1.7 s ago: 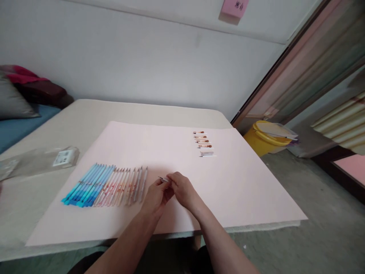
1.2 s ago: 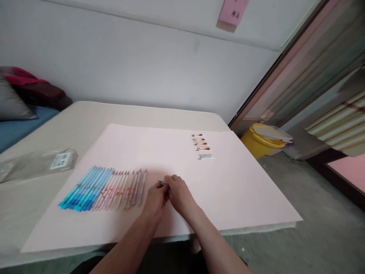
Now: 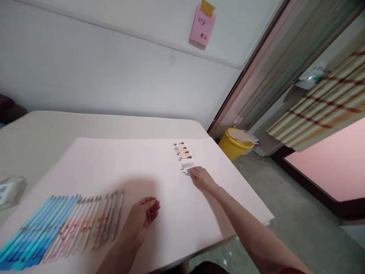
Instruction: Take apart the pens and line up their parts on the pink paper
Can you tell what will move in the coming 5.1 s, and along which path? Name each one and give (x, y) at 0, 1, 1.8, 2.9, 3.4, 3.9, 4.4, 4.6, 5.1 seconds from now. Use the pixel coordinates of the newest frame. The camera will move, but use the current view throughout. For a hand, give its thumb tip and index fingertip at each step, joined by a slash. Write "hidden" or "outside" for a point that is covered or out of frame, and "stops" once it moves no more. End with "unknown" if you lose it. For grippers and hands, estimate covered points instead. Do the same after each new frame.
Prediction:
white pen with translucent barrel: (118, 215) (118, 215) (118, 215) (118, 215) (118, 215) (118, 215) (118, 215) (118, 215) (136, 199)
left hand: (156, 201)/(155, 199) (152, 201)/(151, 198) (151, 200)/(150, 197) (150, 198)/(149, 196) (151, 199)/(150, 197) (135, 202)/(135, 201) (101, 197)/(102, 198) (118, 206)/(116, 210) (134, 208)/(130, 217)
right hand: (195, 175)/(188, 172) (194, 170)/(190, 169) (190, 159)/(189, 158) (187, 158)/(186, 158) (186, 166)/(186, 166) (156, 200)/(157, 198) (156, 211)/(156, 210) (153, 214)/(154, 212) (151, 210)/(151, 208)

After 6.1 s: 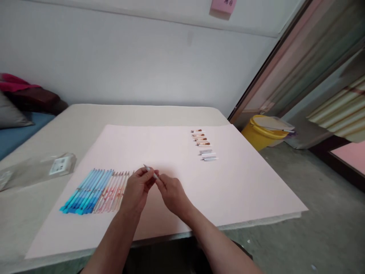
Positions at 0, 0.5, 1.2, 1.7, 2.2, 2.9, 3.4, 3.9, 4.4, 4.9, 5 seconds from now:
white pen with translucent barrel: (153, 174) (154, 175) (153, 177) (154, 174) (153, 176) (154, 177) (144, 172) (135, 170) (149, 172) (154, 175) (156, 177)
thin white pen refill: hidden hidden hidden hidden hidden hidden (154, 178) (154, 179) (156, 172) (160, 173) (158, 174)
left hand: (154, 170)/(153, 170) (153, 169)/(152, 168) (151, 168)/(150, 166) (153, 171)/(150, 165) (152, 171)/(150, 166) (152, 169)/(150, 169) (145, 167)/(142, 168) (134, 165)/(134, 166) (147, 168)/(148, 170) (156, 171)/(155, 171) (158, 173)/(157, 173)
right hand: (158, 180)/(160, 188) (161, 180)/(160, 189) (161, 181)/(160, 189) (162, 181)/(160, 188) (161, 182)/(159, 190) (162, 181)/(157, 182) (162, 184)/(157, 187) (163, 185)/(157, 186) (165, 179)/(159, 178) stops

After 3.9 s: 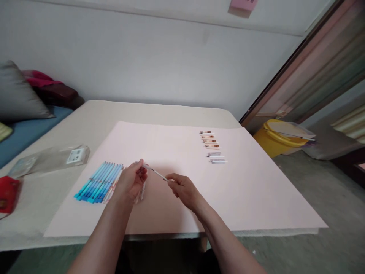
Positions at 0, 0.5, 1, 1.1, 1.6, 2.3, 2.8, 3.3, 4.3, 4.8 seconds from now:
white pen with translucent barrel: (145, 165) (157, 168) (162, 172) (165, 174) (167, 178) (172, 182) (171, 178) (174, 180) (220, 170) (221, 176)
thin white pen refill: (161, 176) (164, 169) (167, 171) (166, 172) (165, 174) (169, 176) (171, 178) (174, 180) (218, 169) (217, 176)
left hand: (143, 160)/(143, 162) (155, 164)/(156, 167) (164, 169)/(163, 169) (166, 170)/(165, 170) (168, 173)/(166, 175) (172, 176)/(170, 177) (177, 179)/(177, 179) (180, 180)/(176, 181) (181, 178)/(177, 176) (181, 179)/(179, 176)
right hand: (170, 182)/(164, 183) (173, 177)/(167, 176) (176, 177)/(170, 175) (175, 178)/(169, 178) (172, 178)/(171, 180) (179, 176)/(173, 175) (178, 179)/(170, 178) (180, 185)/(172, 179) (227, 171)/(221, 170) (223, 182)/(218, 169)

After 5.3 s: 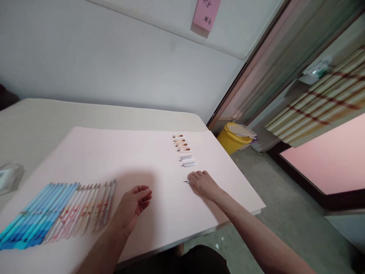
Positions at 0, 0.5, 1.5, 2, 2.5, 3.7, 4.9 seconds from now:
white pen with translucent barrel: (190, 181) (188, 173) (187, 171) (187, 173) hidden (189, 175) (189, 175)
white pen with translucent barrel: (110, 202) (110, 202) (110, 202) (110, 202) (110, 202) (125, 191) (130, 192)
thin white pen refill: (188, 181) (186, 173) (185, 172) (184, 174) hidden (187, 176) (187, 176)
left hand: (149, 191)/(147, 188) (150, 191)/(148, 188) (148, 193)/(145, 190) (147, 193)/(145, 190) (146, 195)/(144, 193) (126, 202)/(124, 200) (131, 187)/(130, 187)
right hand: (193, 182)/(190, 179) (191, 173)/(190, 171) (195, 174)/(192, 173) (191, 174)/(190, 172) (165, 180)/(165, 177) (149, 197)/(150, 195) (132, 198)/(135, 210)

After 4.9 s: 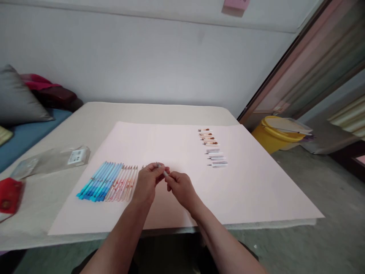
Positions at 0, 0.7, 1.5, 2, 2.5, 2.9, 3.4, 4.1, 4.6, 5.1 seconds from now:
white pen with translucent barrel: (164, 171) (164, 173) (164, 173) (165, 173) (165, 173) (164, 173) (165, 172) (157, 168) (150, 165) (146, 164)
left hand: (165, 167)/(164, 167) (166, 167)/(164, 166) (165, 167)/(163, 161) (165, 169)/(163, 161) (165, 169)/(163, 161) (165, 170)/(163, 162) (164, 169)/(162, 162) (159, 165)/(157, 165) (151, 162)/(149, 163) (147, 160)/(145, 162)
right hand: (166, 176)/(168, 187) (169, 177)/(170, 188) (170, 178)/(169, 178) (170, 180)/(170, 179) (170, 180)/(170, 179) (170, 180)/(170, 180) (172, 180)/(171, 183) (172, 180)/(171, 183) (174, 181)/(169, 182) (176, 179)/(172, 180)

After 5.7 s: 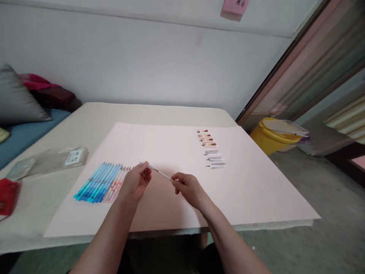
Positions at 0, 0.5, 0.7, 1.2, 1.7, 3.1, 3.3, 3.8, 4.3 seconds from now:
white pen with translucent barrel: (147, 166) (153, 170) (156, 173) (156, 175) (155, 173) (171, 178) (171, 179) (184, 178) (178, 183)
thin white pen refill: (165, 175) (166, 175) (166, 176) (168, 177) (166, 177) (170, 175) (169, 175) (162, 172) (174, 182)
left hand: (149, 163)/(147, 164) (156, 167)/(154, 168) (157, 170)/(158, 172) (157, 170)/(157, 171) (155, 169)/(155, 171) (170, 175)/(168, 175) (169, 175)/(167, 176) (159, 170)/(157, 172) (174, 181)/(174, 180)
right hand: (175, 182)/(170, 183) (177, 181)/(173, 181) (181, 184)/(177, 184) (184, 186)/(180, 185) (183, 185)/(179, 185) (182, 185)/(177, 182) (182, 186)/(176, 183) (184, 181)/(179, 178) (176, 177)/(172, 177)

